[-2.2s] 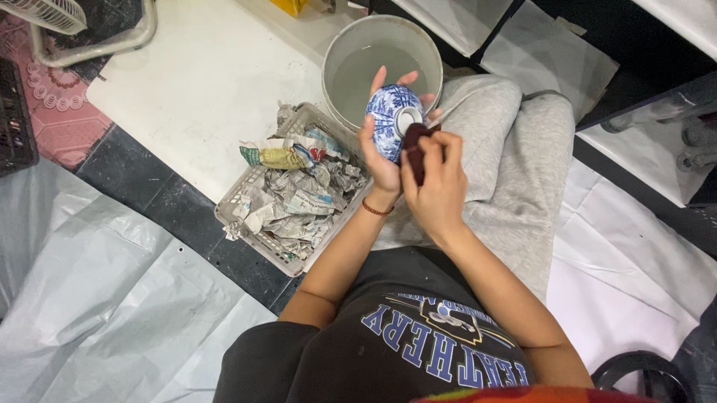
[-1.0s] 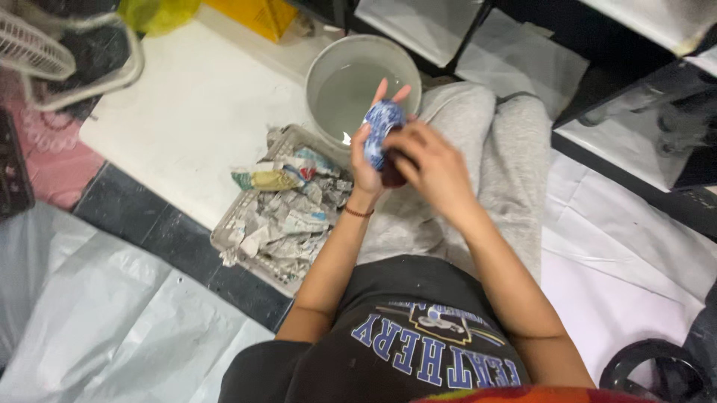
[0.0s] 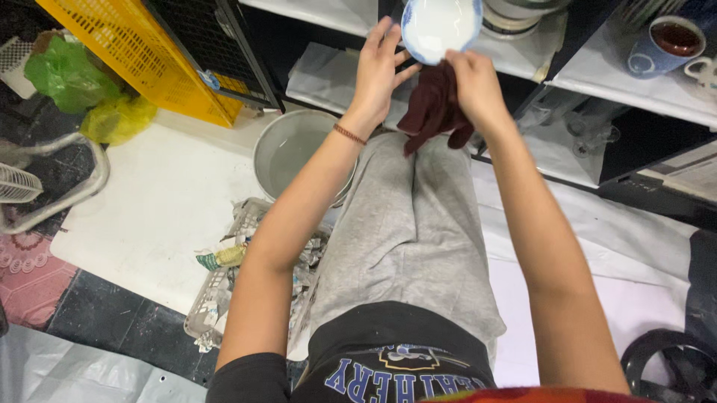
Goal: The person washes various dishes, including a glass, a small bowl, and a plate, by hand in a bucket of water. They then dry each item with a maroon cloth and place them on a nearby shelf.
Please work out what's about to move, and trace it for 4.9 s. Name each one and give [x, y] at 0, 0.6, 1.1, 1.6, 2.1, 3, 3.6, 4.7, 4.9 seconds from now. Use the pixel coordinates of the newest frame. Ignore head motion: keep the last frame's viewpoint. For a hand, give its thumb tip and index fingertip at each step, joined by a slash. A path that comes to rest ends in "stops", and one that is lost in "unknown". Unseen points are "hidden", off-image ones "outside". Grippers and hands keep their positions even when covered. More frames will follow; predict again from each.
small blue-and-white porcelain dish: [441, 26] outside outside outside hidden hidden hidden hidden hidden
maroon cloth: [435, 106] [441, 56] [443, 64] [448, 70] [452, 61] [358, 41] hidden hidden hidden
stack of small bowls: hidden [425, 14] [436, 3] outside outside [465, 14] hidden hidden hidden
left hand: [397, 33]/[391, 18] [401, 31]/[402, 23] outside/[421, 0] outside [436, 2]/outside [335, 53]/[319, 22] [242, 225]/[242, 214] [287, 298]/[277, 291] [282, 273]/[278, 275]
right hand: [450, 55]/[448, 73] outside/[438, 20] [452, 11]/[452, 16] [463, 21]/[464, 14] [467, 17]/[461, 11] [365, 70]/[368, 28] [259, 217]/[247, 203] [302, 258]/[293, 255] [310, 254]/[298, 249]

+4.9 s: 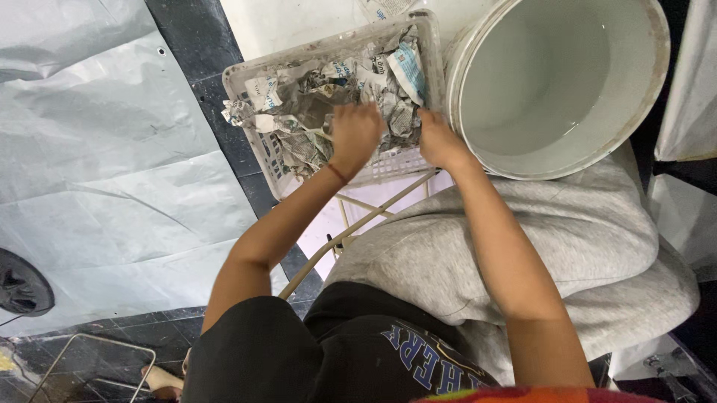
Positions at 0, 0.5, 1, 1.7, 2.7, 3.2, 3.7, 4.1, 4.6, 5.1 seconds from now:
small clear stemmed glass: hidden hidden hidden hidden [397, 120] [396, 115] [398, 124] [404, 122] [568, 82] [541, 91]
crumpled newspaper wrapper with blue print: [407, 74] [413, 77] [404, 94] [399, 95] [401, 93] [351, 114] [315, 97] [322, 89] [348, 78] [348, 78]
left hand: [382, 118]/[374, 112] [407, 73]/[403, 48] [409, 94]/[404, 70] [393, 98]/[381, 90] [366, 104]/[385, 102] [352, 100]/[341, 87] [321, 133]/[325, 109] [352, 141]/[331, 95] [528, 113]/[544, 88] [543, 57]/[543, 67]
right hand: [431, 136]/[422, 110] [429, 144]/[414, 123] [418, 133]/[421, 112] [398, 123]/[416, 103] [391, 127]/[394, 110] [388, 135]/[394, 103] [395, 140]/[399, 110] [407, 139]/[408, 100] [560, 81]/[596, 52] [546, 78]/[539, 82]

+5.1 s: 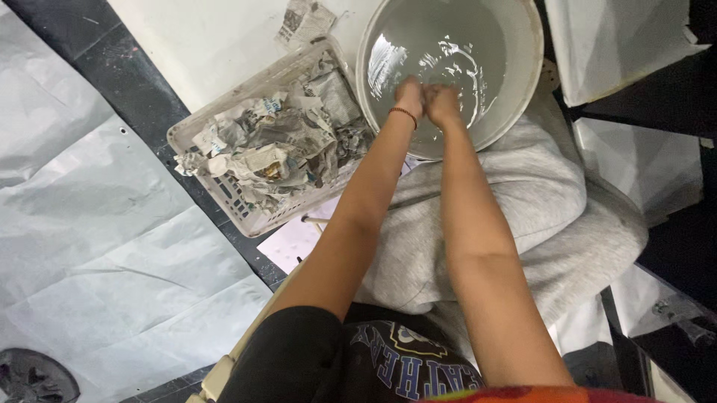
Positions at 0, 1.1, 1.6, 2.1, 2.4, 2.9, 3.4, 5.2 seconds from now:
small clear stemmed glass: [426, 92] [417, 66] [425, 89] [424, 78] [426, 78] [432, 95] [434, 98] [456, 124]
left hand: [413, 63]/[422, 70] [406, 47]/[415, 49] [414, 44]/[421, 44] [423, 45]/[435, 47] [420, 52]/[430, 51] [431, 83]/[426, 78] [430, 84]/[432, 91] [470, 136]/[469, 125]
right hand: [423, 80]/[422, 84] [425, 73]/[423, 69] [431, 92]/[435, 84] [424, 76]/[420, 76] [444, 69]/[427, 82] [454, 75]/[444, 85] [459, 59]/[432, 69] unknown

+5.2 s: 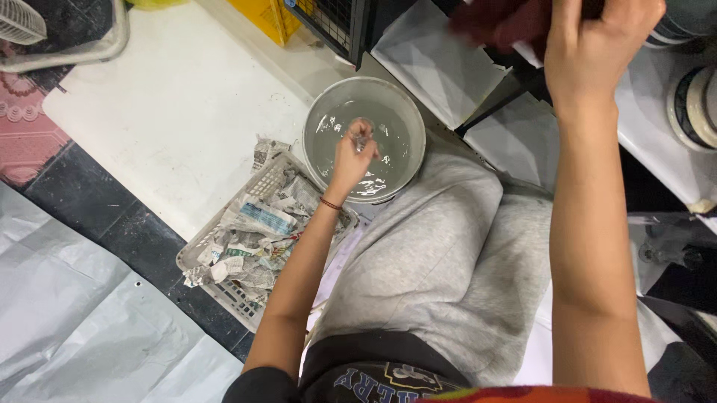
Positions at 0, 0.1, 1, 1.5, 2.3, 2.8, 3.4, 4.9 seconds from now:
maroon cloth: hidden [480, 79] [359, 251] [321, 302] [372, 369] [379, 283] [381, 283] [396, 336]
small clear stemmed glass: [361, 139] [368, 147] hidden hidden hidden hidden hidden [370, 311]
left hand: [373, 142]/[370, 136] [380, 153]/[379, 144] [395, 257]/[394, 217] [361, 294]/[373, 275] [398, 319]/[392, 297] [388, 282]/[377, 257] [398, 303]/[383, 258] [364, 306]/[365, 305]

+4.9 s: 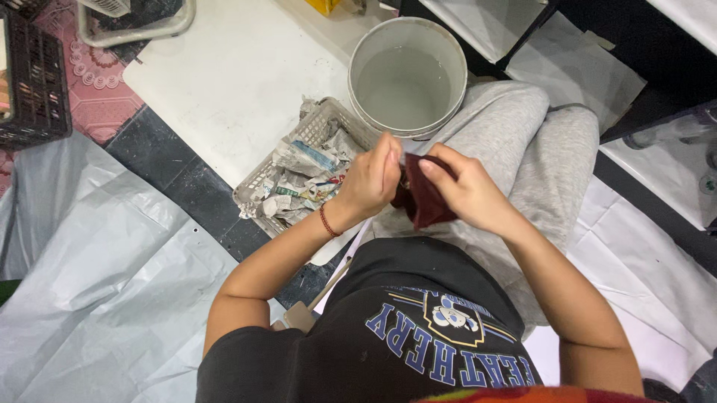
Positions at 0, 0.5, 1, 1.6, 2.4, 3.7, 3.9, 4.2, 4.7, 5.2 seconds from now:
maroon cloth: [425, 193] [473, 172] [501, 158] [456, 190] [439, 198] [436, 195] [442, 188] [460, 192] [459, 194] [468, 192]
small clear stemmed glass: [401, 163] [410, 156] [414, 155] [416, 153] [424, 169] [444, 174] [437, 161] [435, 169] [438, 183] [447, 174]
left hand: [396, 151]/[396, 154] [368, 120]/[375, 136] [373, 117]/[379, 134] [376, 117]/[379, 133] [384, 128]/[391, 147] [411, 127]/[414, 146] [394, 116]/[402, 135] [395, 127]/[394, 141] [405, 140]/[405, 154] [429, 159]/[415, 154]
right hand: [424, 167]/[423, 172] [461, 203]/[487, 146] [554, 158]/[556, 156] [469, 183]/[490, 162] [452, 193]/[447, 171] [458, 177]/[476, 159] [471, 185]/[465, 166] [463, 183]/[476, 181] [458, 197]/[455, 175] [469, 188]/[465, 167]

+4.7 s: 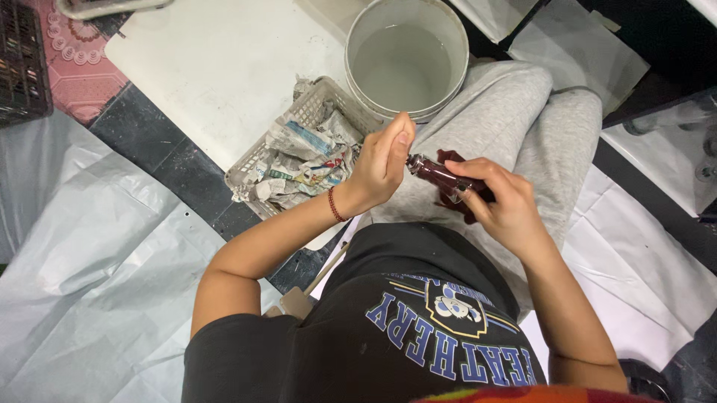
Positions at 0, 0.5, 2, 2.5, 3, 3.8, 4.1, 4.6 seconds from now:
maroon cloth: [459, 187] [468, 186] [458, 204] [459, 159] [531, 177] [563, 169] [648, 193] outside
small clear stemmed glass: [438, 176] [448, 167] [445, 164] [432, 170] [472, 127] [538, 154] [633, 186] outside
left hand: [406, 132]/[405, 146] [430, 151]/[416, 146] [429, 148]/[424, 145] [426, 175]/[422, 166] [503, 121]/[530, 100] [567, 155]/[565, 168] [656, 193]/[651, 200] outside
right hand: [458, 190]/[456, 168] [469, 182]/[466, 160] [443, 168]/[451, 187] [449, 180]/[443, 171] [542, 179]/[534, 155] [570, 192]/[625, 180] [622, 219]/[640, 220] outside

